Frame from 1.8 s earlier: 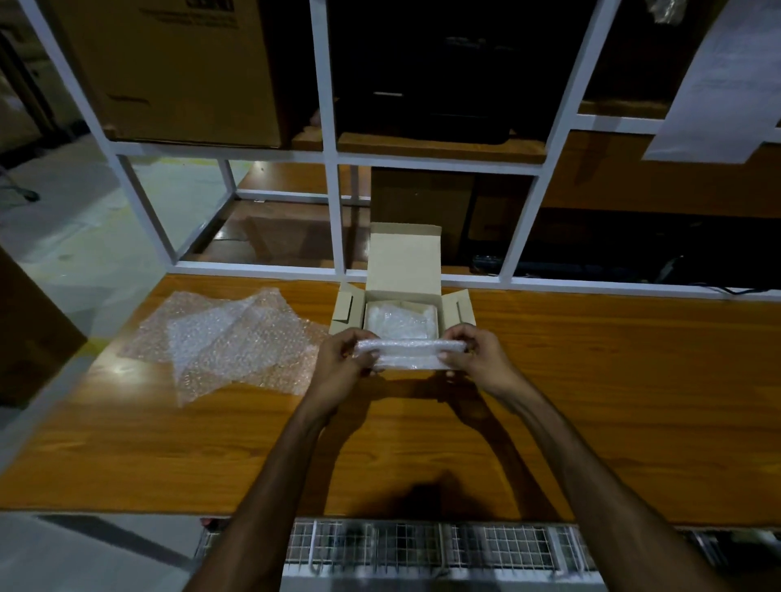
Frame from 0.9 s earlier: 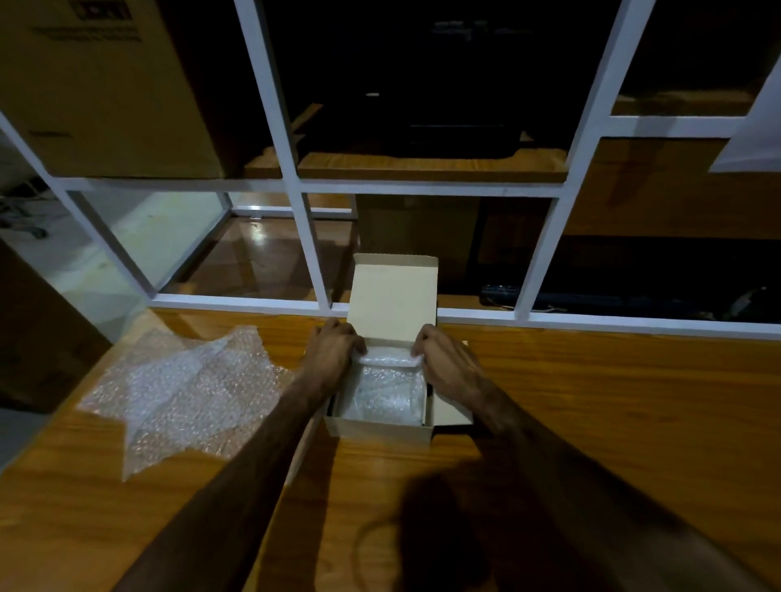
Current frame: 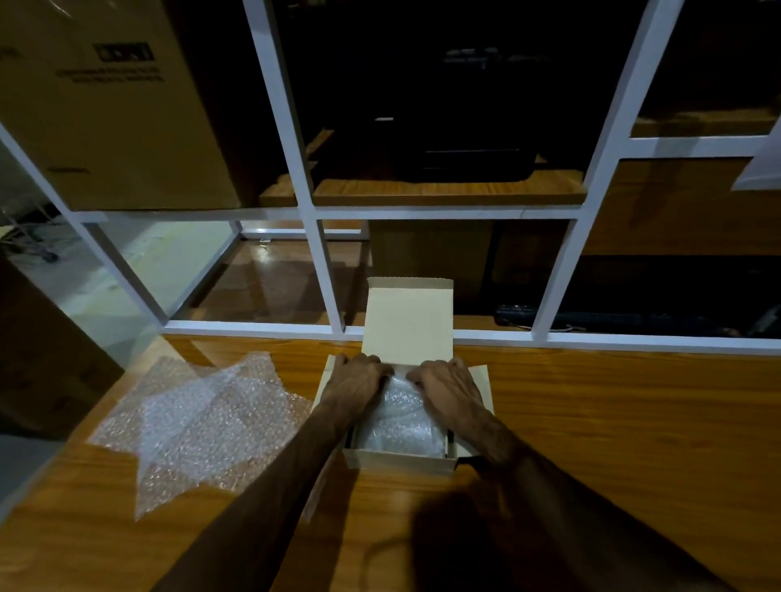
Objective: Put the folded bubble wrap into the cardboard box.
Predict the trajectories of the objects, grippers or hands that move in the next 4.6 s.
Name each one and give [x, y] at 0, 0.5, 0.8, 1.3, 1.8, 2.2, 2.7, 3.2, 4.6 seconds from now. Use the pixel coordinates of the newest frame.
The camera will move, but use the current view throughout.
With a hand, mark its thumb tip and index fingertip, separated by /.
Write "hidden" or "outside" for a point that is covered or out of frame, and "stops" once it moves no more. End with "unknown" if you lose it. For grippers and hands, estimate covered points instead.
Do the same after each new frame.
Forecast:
left hand: [387, 381]/[389, 371] [385, 382]/[384, 370] [388, 385]/[384, 368] [382, 417]/[376, 381] [386, 412]/[379, 386] [383, 408]/[378, 383] [395, 414]/[381, 387] [381, 435]/[371, 397] [376, 442]/[372, 399]
right hand: [416, 389]/[414, 392] [420, 383]/[413, 378] [428, 387]/[421, 372] [427, 409]/[427, 396] [425, 407]/[422, 377] [421, 402]/[421, 388] [405, 420]/[399, 375] [428, 419]/[432, 406] [433, 444]/[421, 400]

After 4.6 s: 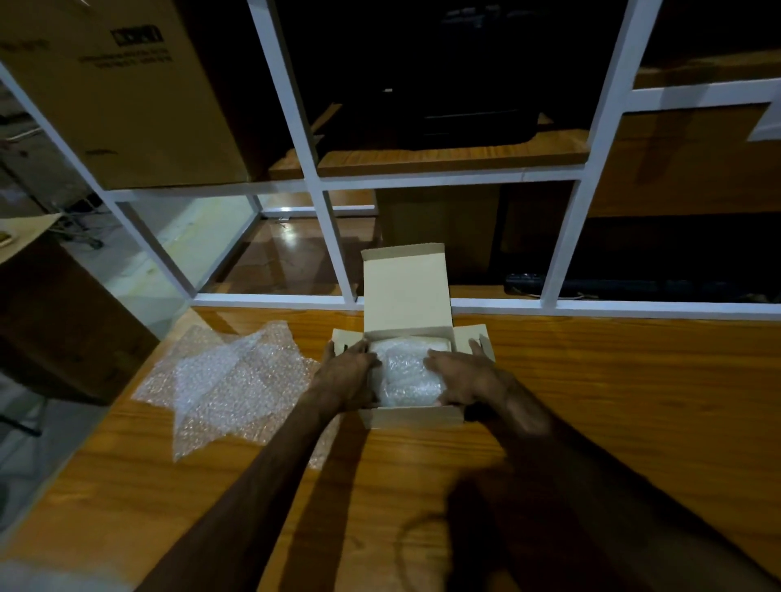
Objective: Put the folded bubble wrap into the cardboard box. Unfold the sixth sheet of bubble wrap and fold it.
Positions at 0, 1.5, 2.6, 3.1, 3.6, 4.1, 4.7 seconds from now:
long bubble wrap sheet: [238, 388] [245, 391] [317, 459] [408, 500] [431, 506] stops
left hand: [382, 399]/[379, 361] [310, 466]/[317, 452] [299, 520]/[308, 473] outside/[374, 509] [435, 543]/[412, 484] [367, 528]/[344, 470] [331, 521]/[305, 467]
right hand: [435, 402]/[426, 363] [319, 503]/[323, 482] [406, 508]/[440, 448] [570, 540]/[599, 488] [478, 523]/[481, 474] [473, 528]/[493, 472] [528, 519]/[548, 468]

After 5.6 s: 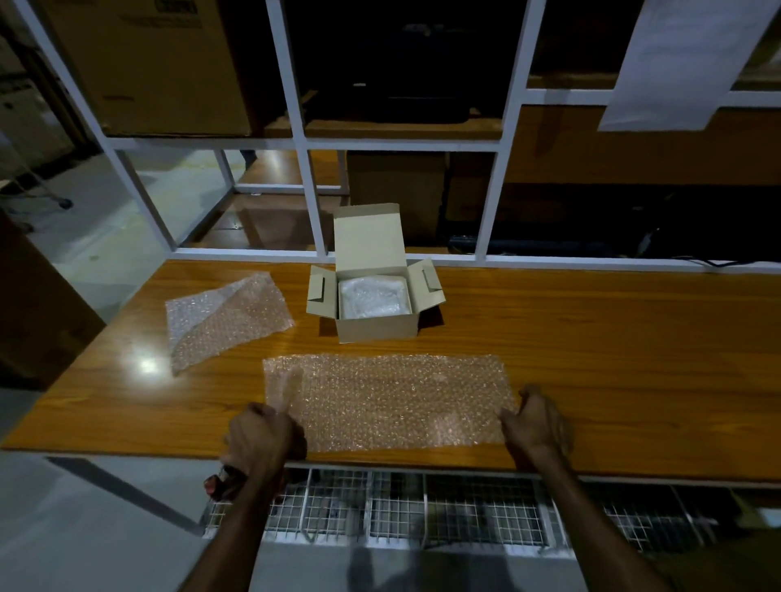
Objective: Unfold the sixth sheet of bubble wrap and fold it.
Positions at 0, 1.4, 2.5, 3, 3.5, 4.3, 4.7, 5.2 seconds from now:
long bubble wrap sheet: [390, 402] [448, 395] [446, 399] [455, 393] [484, 380] [474, 392] [474, 395] [484, 396]
left hand: [286, 418]/[278, 422] [434, 401]/[422, 385] [399, 411]/[385, 409] [406, 387]/[407, 392] [525, 385]/[514, 390] [487, 413]/[468, 367] [490, 422]/[457, 363] [475, 423]/[462, 407]
right hand: [495, 410]/[519, 395] [477, 399]/[464, 376] [503, 403]/[512, 384] [506, 405]/[518, 383] [516, 392]/[519, 380] [491, 405]/[475, 367] [486, 381]/[486, 354] [482, 382]/[495, 345]

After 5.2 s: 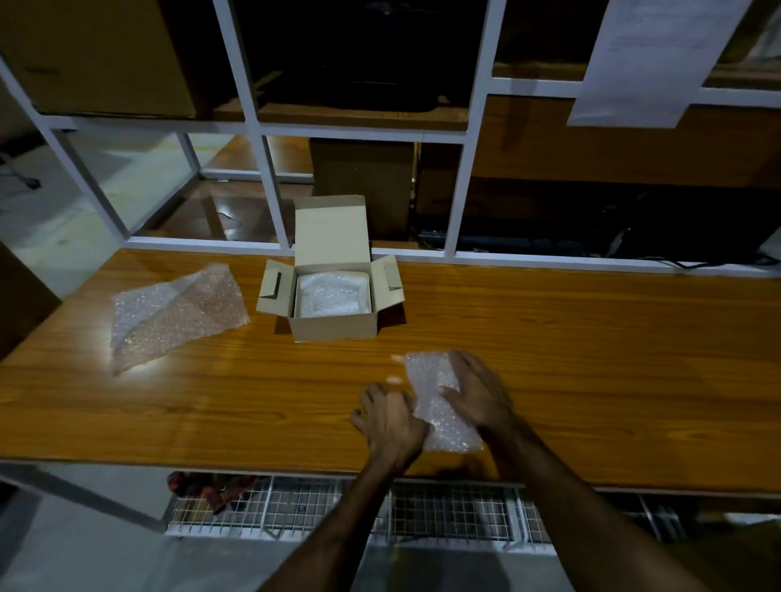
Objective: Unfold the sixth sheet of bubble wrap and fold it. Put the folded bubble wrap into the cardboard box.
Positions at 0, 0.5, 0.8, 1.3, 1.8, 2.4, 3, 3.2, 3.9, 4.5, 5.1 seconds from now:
long bubble wrap sheet: [438, 400] [413, 371] [412, 358] [381, 353] [358, 347] [324, 307] [338, 307] stops
left hand: [426, 430]/[414, 412] [378, 365]/[365, 349] [381, 369]/[370, 332] [361, 383]/[362, 347] [333, 354]/[328, 341] [289, 309]/[290, 304] [301, 310]/[312, 305] [308, 315]/[315, 308] [336, 327]/[328, 309] [333, 321]/[327, 321] [329, 333]/[322, 329]
right hand: [438, 386]/[455, 347] [448, 366]/[463, 327] [447, 354]/[469, 334] [418, 364]/[407, 344] [384, 353]/[384, 337] [358, 306]/[358, 300] [365, 302]/[358, 300] [359, 304]/[352, 299] [358, 319]/[348, 305] [353, 308]/[347, 312] [353, 334]/[348, 310]

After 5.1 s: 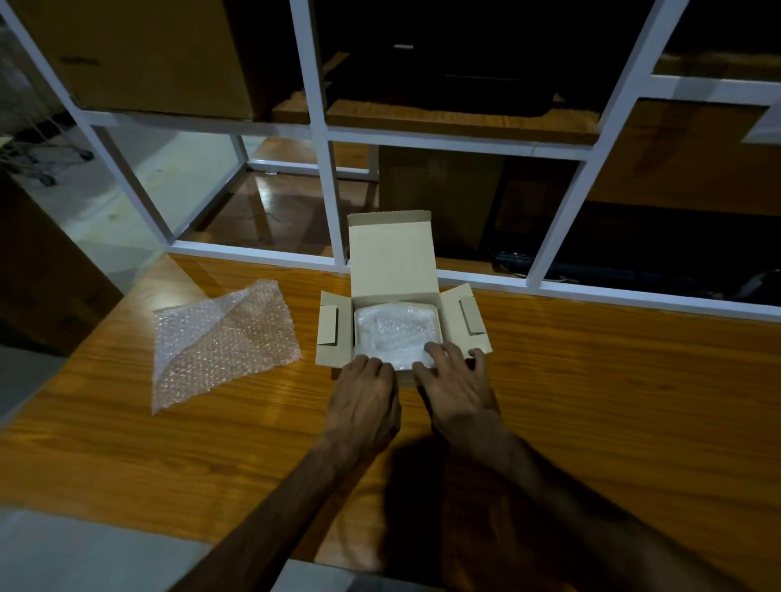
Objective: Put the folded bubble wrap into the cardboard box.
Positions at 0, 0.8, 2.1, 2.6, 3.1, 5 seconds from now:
long bubble wrap sheet: [404, 363] [406, 362] [425, 359] [424, 359] [424, 358] [410, 356]
left hand: [399, 395]/[389, 384] [405, 387]/[393, 375] [428, 387]/[425, 361] [425, 380]/[425, 369] [422, 388]/[421, 360] [421, 394]/[411, 374]
right hand: [428, 396]/[420, 362] [430, 375]/[418, 363] [450, 369]/[440, 362] [459, 380]/[445, 381] [459, 384]/[444, 365] [425, 365]/[432, 372]

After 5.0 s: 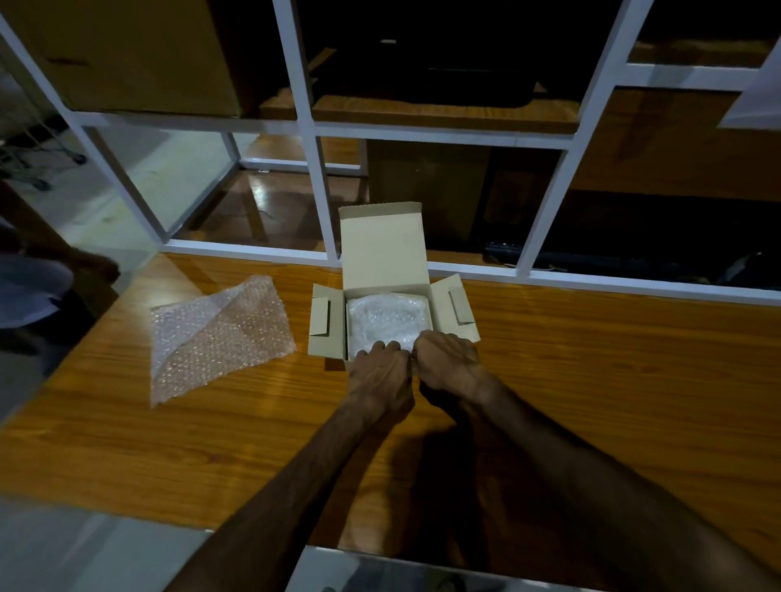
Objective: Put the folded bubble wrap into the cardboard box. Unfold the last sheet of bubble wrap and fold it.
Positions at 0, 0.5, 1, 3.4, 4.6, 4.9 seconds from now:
long bubble wrap sheet: [400, 345] [397, 353] [400, 352] [389, 355] [379, 357] [379, 357]
left hand: [412, 381]/[402, 363] [379, 370]/[373, 355] [381, 381]/[376, 362] [359, 380]/[359, 358] [177, 376]/[165, 364] [169, 385]/[166, 378]

